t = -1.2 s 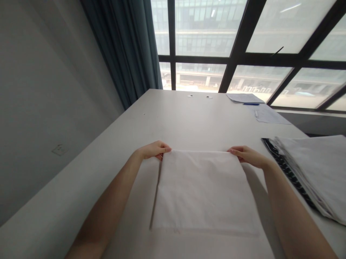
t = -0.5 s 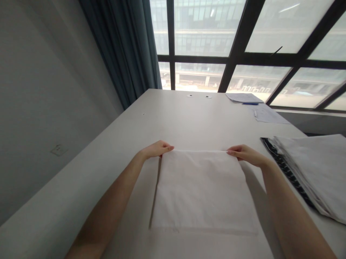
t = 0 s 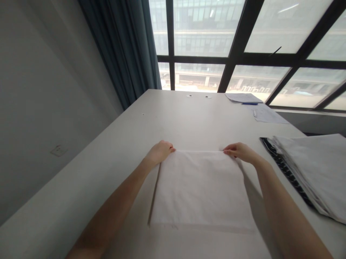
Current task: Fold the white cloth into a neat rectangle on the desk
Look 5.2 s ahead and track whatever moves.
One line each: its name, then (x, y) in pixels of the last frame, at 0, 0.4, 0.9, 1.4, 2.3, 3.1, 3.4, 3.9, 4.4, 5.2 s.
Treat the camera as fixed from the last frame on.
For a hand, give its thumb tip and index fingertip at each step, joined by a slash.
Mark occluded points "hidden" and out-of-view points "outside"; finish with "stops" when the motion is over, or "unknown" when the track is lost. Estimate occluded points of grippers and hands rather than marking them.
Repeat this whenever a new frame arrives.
left hand: (175, 149)/(172, 153) (195, 163)/(193, 152) (194, 171)/(193, 153) (190, 172)/(186, 152) (173, 159)/(172, 149) (171, 161)/(175, 158) (170, 153)/(171, 148) (169, 152)/(172, 153) (168, 151)/(172, 151) (166, 149)/(171, 151)
right hand: (224, 152)/(224, 154) (206, 158)/(201, 155) (203, 168)/(201, 154) (214, 167)/(215, 152) (227, 160)/(228, 152) (233, 156)/(229, 156) (229, 160)/(231, 157) (230, 160)/(232, 157) (237, 158)/(232, 158) (240, 156)/(232, 158)

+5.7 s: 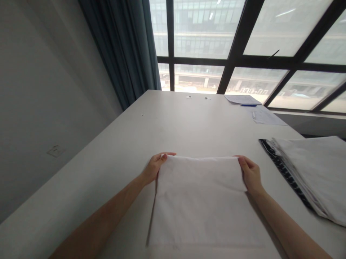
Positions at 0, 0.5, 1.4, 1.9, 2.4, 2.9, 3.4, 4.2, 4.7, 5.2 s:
white folded cloth: (203, 199) (203, 200) (205, 206) (205, 212) (204, 212) (203, 213) (203, 212) (201, 209) stops
left hand: (169, 155)/(174, 156) (169, 156)/(172, 155) (182, 172)/(188, 164) (191, 180)/(183, 177) (191, 178)/(180, 176) (192, 179)/(182, 174) (198, 180)/(184, 171) (189, 167)/(177, 168) (185, 162)/(174, 164) (179, 156)/(171, 164)
right hand: (238, 157)/(232, 159) (239, 158)/(233, 159) (203, 173)/(211, 173) (200, 179)/(208, 180) (205, 174)/(209, 175) (206, 173)/(213, 176) (207, 173)/(216, 175) (213, 165)/(225, 171) stops

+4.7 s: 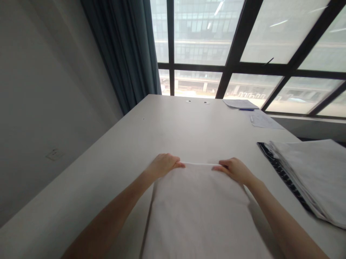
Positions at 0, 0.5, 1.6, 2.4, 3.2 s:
white folded cloth: (202, 211) (200, 211) (204, 210) (202, 208) (211, 211)
left hand: (185, 165)/(174, 167) (179, 159)/(171, 167) (187, 176)/(187, 162) (193, 176)/(199, 159) (174, 162)/(171, 164)
right hand: (214, 167)/(226, 173) (215, 167)/(226, 174) (220, 174)/(219, 174) (203, 161)/(204, 164) (221, 167)/(218, 164)

